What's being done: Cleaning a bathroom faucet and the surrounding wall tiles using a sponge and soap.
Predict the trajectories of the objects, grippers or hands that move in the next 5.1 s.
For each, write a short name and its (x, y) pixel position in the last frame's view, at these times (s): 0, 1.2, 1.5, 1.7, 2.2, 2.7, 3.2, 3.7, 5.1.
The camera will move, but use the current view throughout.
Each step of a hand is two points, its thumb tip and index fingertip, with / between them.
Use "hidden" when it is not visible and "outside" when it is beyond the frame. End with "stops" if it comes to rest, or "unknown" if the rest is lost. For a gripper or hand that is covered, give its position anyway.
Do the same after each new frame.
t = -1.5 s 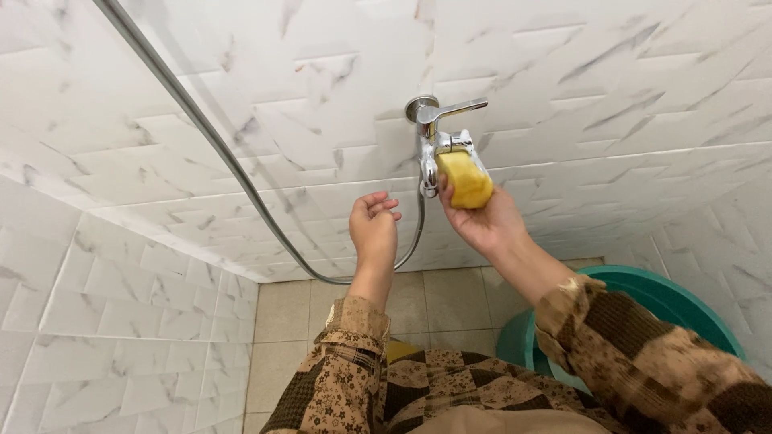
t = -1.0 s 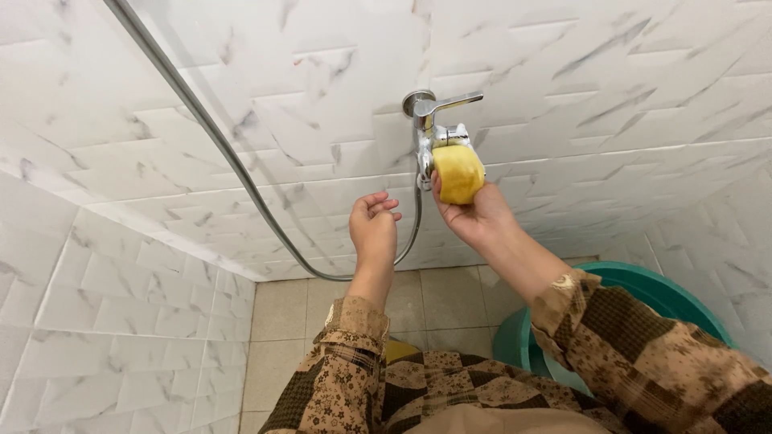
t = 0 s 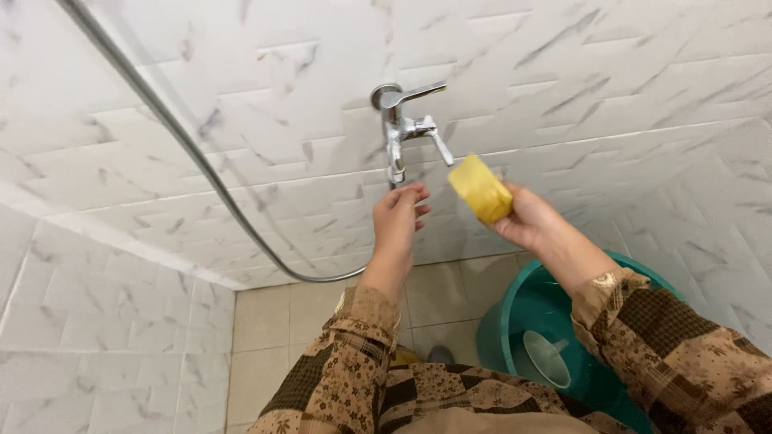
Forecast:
yellow sponge: (480, 189) (447, 186) (448, 150) (439, 175) (435, 179) (420, 163) (404, 162) (452, 157) (439, 168)
left hand: (413, 190)/(421, 188) (434, 178)/(436, 181) (428, 182)/(433, 188) (422, 176)/(431, 184) (438, 179)/(421, 182) (435, 167)/(417, 176) (423, 164)/(394, 168) (420, 180)/(411, 190) (393, 180)/(388, 184)
right hand: (493, 183)/(476, 186) (454, 173)/(440, 163) (448, 144)/(442, 134) (453, 164)/(431, 169) (481, 159)/(451, 189) (451, 166)/(434, 174) (441, 162)/(428, 173) (473, 155)/(466, 149) (451, 204)/(430, 168)

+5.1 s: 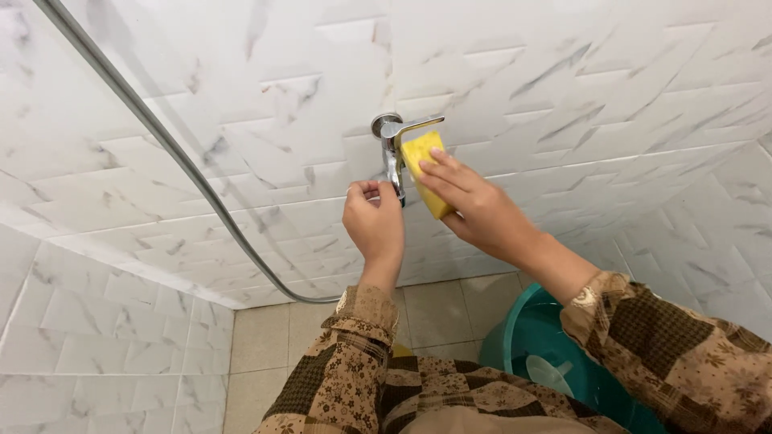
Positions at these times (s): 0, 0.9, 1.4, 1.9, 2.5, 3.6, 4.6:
yellow sponge: (428, 171) (464, 143) (455, 118) (449, 129) (433, 160) (434, 174) (434, 185)
right hand: (440, 207)/(420, 171) (467, 160)/(468, 129) (477, 109)/(447, 110) (458, 115)/(444, 120) (438, 136)/(425, 152) (438, 132)/(426, 161) (442, 149)/(418, 160)

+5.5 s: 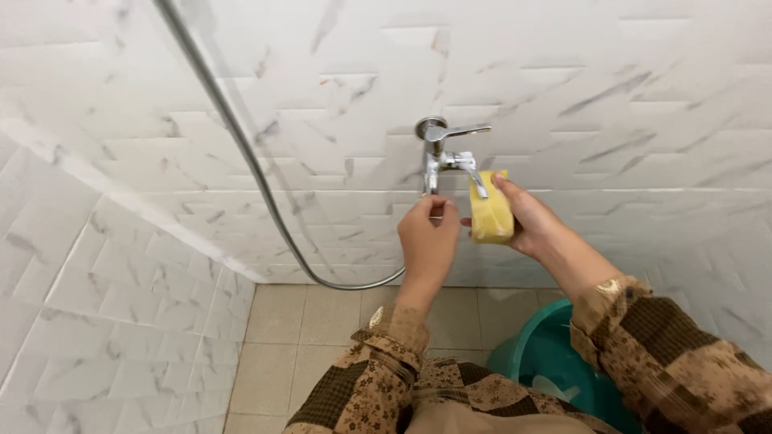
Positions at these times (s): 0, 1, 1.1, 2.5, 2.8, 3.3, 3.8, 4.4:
yellow sponge: (491, 207) (478, 205) (476, 193) (537, 182) (490, 154) (461, 170) (446, 170) (422, 192)
left hand: (450, 202)/(449, 204) (455, 202)/(454, 199) (459, 203)/(458, 201) (415, 196)/(417, 198) (436, 197)/(419, 177) (434, 202)/(421, 181) (442, 200)/(430, 181) (433, 209)/(421, 194)
right hand: (499, 175)/(477, 182) (466, 188)/(454, 195) (463, 174)/(452, 181) (537, 178)/(527, 159) (493, 153)/(500, 111) (473, 176)/(451, 171) (459, 180)/(440, 165) (437, 196)/(416, 187)

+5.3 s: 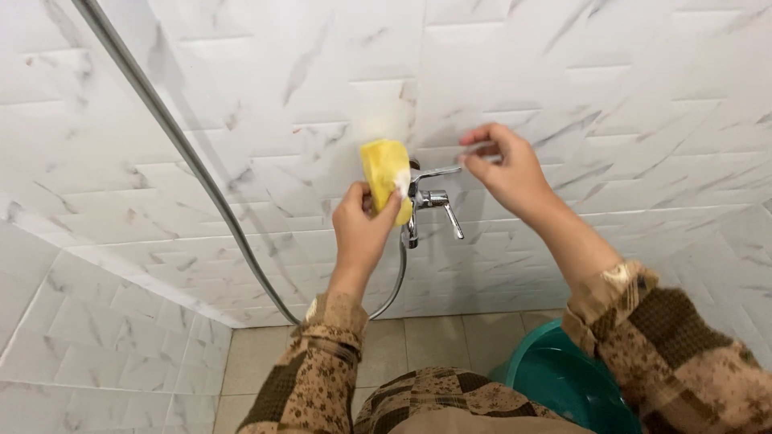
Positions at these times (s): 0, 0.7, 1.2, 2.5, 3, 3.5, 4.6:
yellow sponge: (387, 178) (390, 207) (391, 208) (396, 201) (452, 178) (432, 180) (447, 192)
left hand: (401, 196)/(382, 193) (393, 213)/(380, 193) (395, 210)/(381, 195) (405, 211)/(386, 189) (448, 199)/(465, 184) (433, 201)/(442, 189) (450, 218)/(434, 183)
right hand: (460, 161)/(464, 144) (466, 193)/(460, 189) (471, 193)/(463, 192) (480, 199)/(472, 196) (497, 200)/(490, 197) (496, 202)/(488, 201) (476, 174)/(452, 188)

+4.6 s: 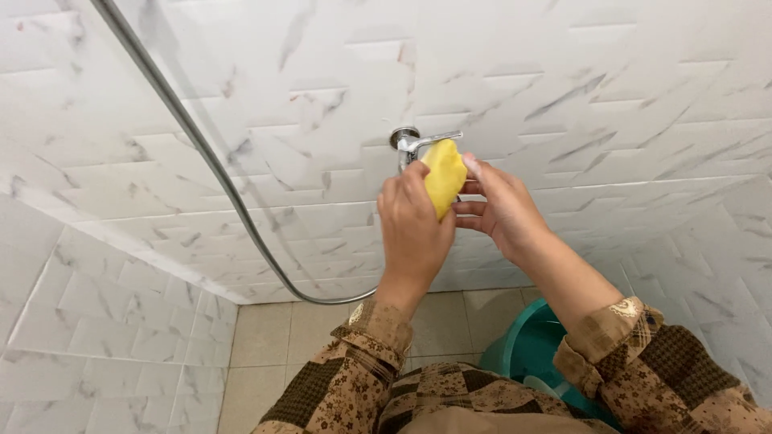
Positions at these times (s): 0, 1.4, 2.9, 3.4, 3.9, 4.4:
left hand: (445, 204)/(428, 168) (420, 162)/(415, 168) (388, 173)/(403, 181) stops
right hand: (471, 157)/(447, 172) (436, 178)/(433, 174) (441, 180)/(442, 165) (444, 183)/(442, 170) (445, 193)/(444, 177) (436, 187)/(432, 174)

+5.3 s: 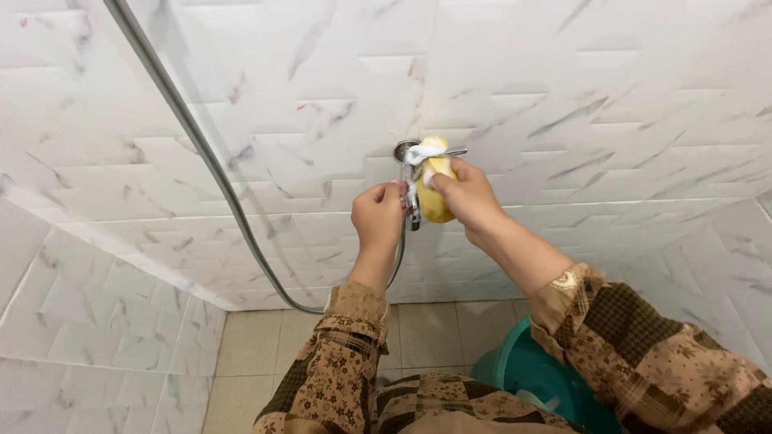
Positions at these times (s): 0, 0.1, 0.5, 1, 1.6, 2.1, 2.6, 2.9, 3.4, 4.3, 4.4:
yellow sponge: (434, 181) (435, 192) (474, 202) (472, 193) (447, 170) (439, 177) (522, 173) (437, 155) (469, 161) (412, 165) (412, 167)
left hand: (395, 181)/(406, 188) (393, 182)/(403, 188) (417, 178)/(419, 181) (437, 194)/(445, 172) (390, 190)/(401, 183) (393, 191)/(403, 184) (390, 192)/(400, 186) (396, 192)/(407, 186) (421, 166)/(421, 175) (385, 161)/(382, 178) (383, 161)/(377, 181)
right hand: (435, 177)/(430, 167) (434, 188)/(430, 173) (488, 193)/(471, 193) (461, 203)/(495, 176) (460, 164)/(450, 155) (451, 171)/(440, 165) (537, 180)/(525, 151) (462, 155)/(426, 141) (482, 159)/(460, 145) (441, 153)/(446, 170) (439, 158)/(446, 170)

